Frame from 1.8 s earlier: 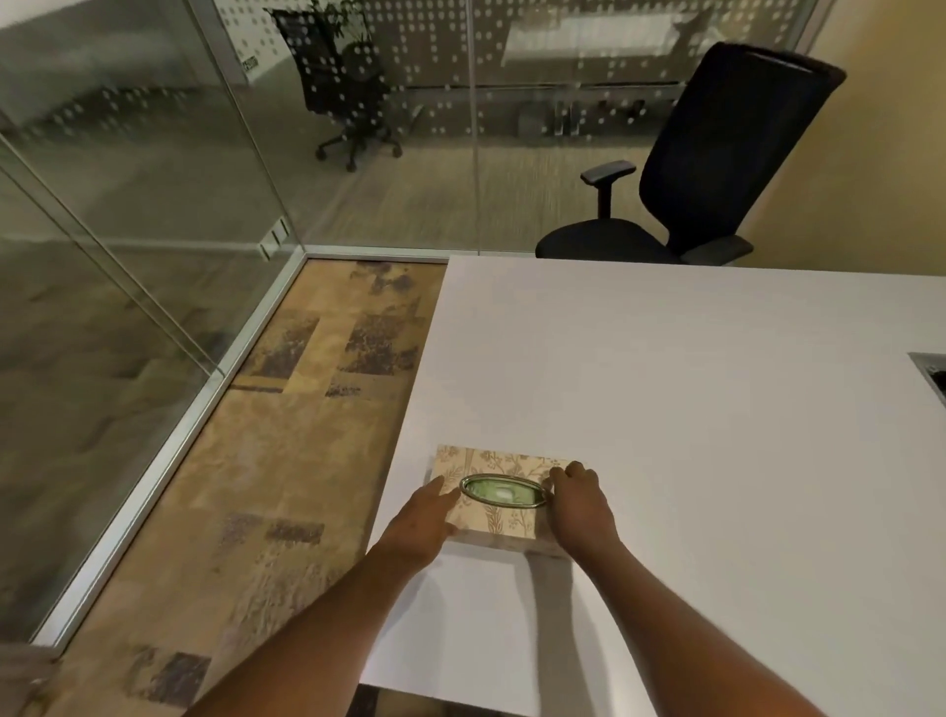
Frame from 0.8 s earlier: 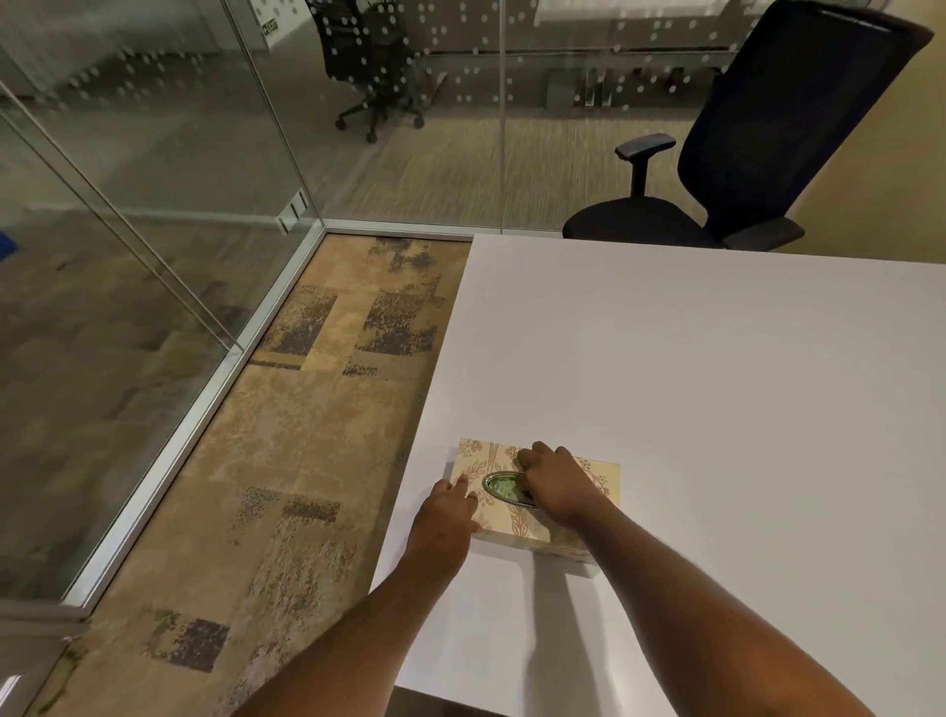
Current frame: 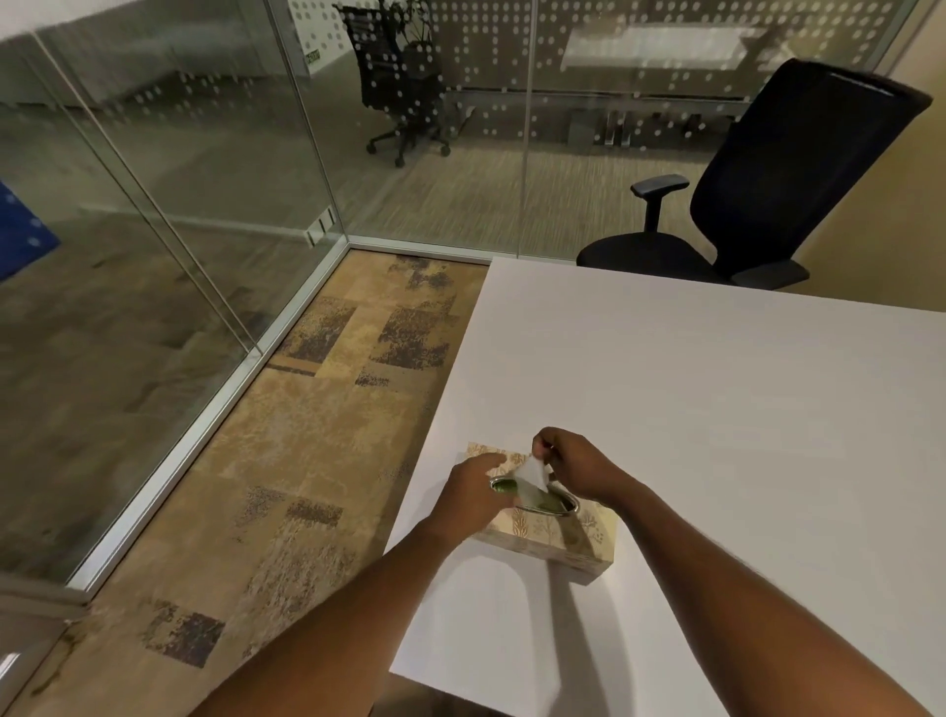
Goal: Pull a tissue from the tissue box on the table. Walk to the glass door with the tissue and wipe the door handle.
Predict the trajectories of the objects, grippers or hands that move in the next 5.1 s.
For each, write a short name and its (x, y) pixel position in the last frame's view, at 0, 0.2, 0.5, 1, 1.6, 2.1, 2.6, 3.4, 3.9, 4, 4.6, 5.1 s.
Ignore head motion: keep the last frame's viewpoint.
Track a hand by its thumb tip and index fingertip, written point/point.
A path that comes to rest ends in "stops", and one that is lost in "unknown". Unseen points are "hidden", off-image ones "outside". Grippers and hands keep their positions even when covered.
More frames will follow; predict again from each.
white tissue: (531, 476) (521, 467) (459, 454) (241, 481) outside outside outside outside outside outside outside outside
left hand: (518, 501)/(503, 455) (520, 471)/(515, 452) (439, 425)/(441, 436) (220, 447)/(231, 454) outside outside outside outside outside outside outside unknown
right hand: (558, 453)/(544, 462) (542, 428)/(535, 439) (480, 391)/(477, 410) (260, 436)/(264, 421) outside outside outside outside outside outside outside outside

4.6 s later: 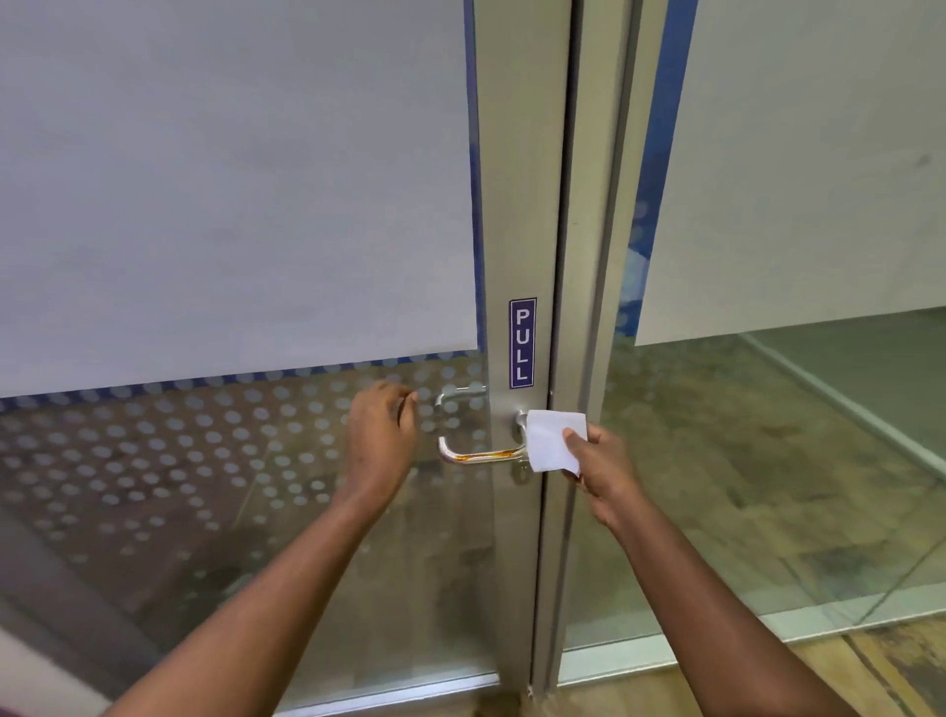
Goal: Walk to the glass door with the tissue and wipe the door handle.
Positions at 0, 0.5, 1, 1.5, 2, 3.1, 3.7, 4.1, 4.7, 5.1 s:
white tissue: (554, 441) (534, 428) (515, 437) (515, 449) (507, 454) (443, 440) (443, 451) (472, 458) (504, 456) (536, 445)
left hand: (412, 398)/(414, 397) (376, 360)/(346, 302) (379, 359)/(350, 306) (379, 363)/(353, 311) (378, 362)/(353, 311) (378, 362)/(356, 312) (377, 364)/(353, 313) stops
right hand: (565, 436)/(559, 426) (539, 433)/(529, 405) (518, 460)/(514, 426) (527, 471)/(514, 431) (539, 461)/(510, 448) (452, 464)/(438, 437) (448, 473)/(431, 444) (490, 463)/(481, 461) (526, 457)/(512, 455) (572, 448)/(547, 436)

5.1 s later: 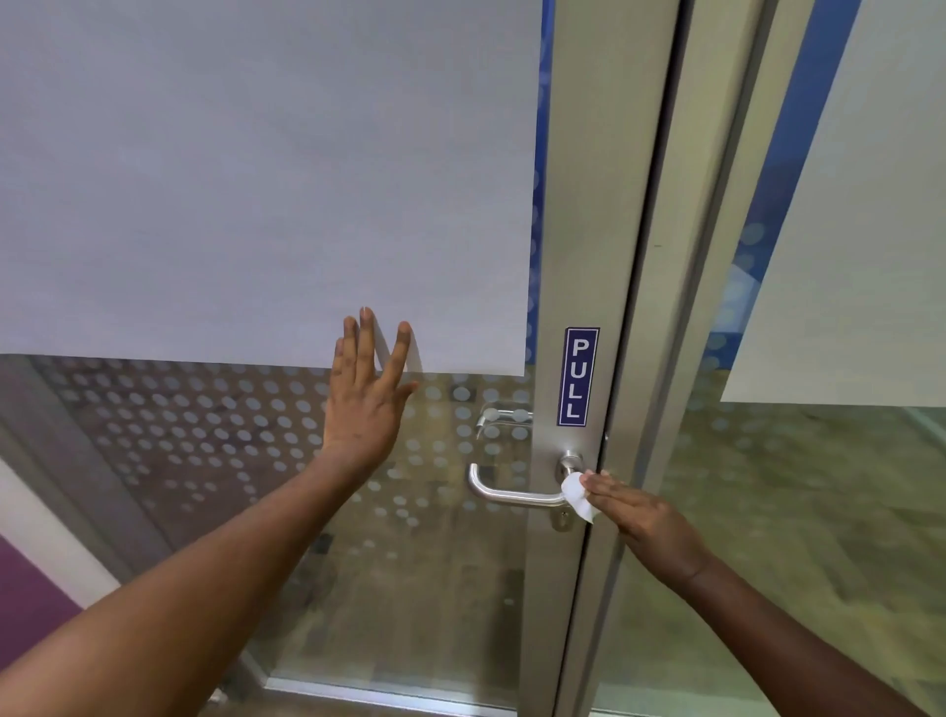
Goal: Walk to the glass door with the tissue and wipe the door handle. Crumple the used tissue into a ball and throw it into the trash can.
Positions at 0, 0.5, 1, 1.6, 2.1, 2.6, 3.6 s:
white tissue: (578, 495) (515, 494) (454, 505) (436, 524) (442, 518) (369, 558) (32, 648)
left hand: (410, 380)/(395, 323) (456, 452)/(478, 476) (426, 508)/(433, 496) (394, 523)/(418, 510) (424, 519)/(422, 495) (340, 556)/(344, 547) (19, 651)/(26, 641)
right hand: (622, 509)/(593, 488) (517, 504)/(508, 473) (499, 473)/(471, 479) (475, 508)/(447, 507) (487, 524)/(444, 520) (387, 556)/(387, 549) (12, 667)/(9, 653)

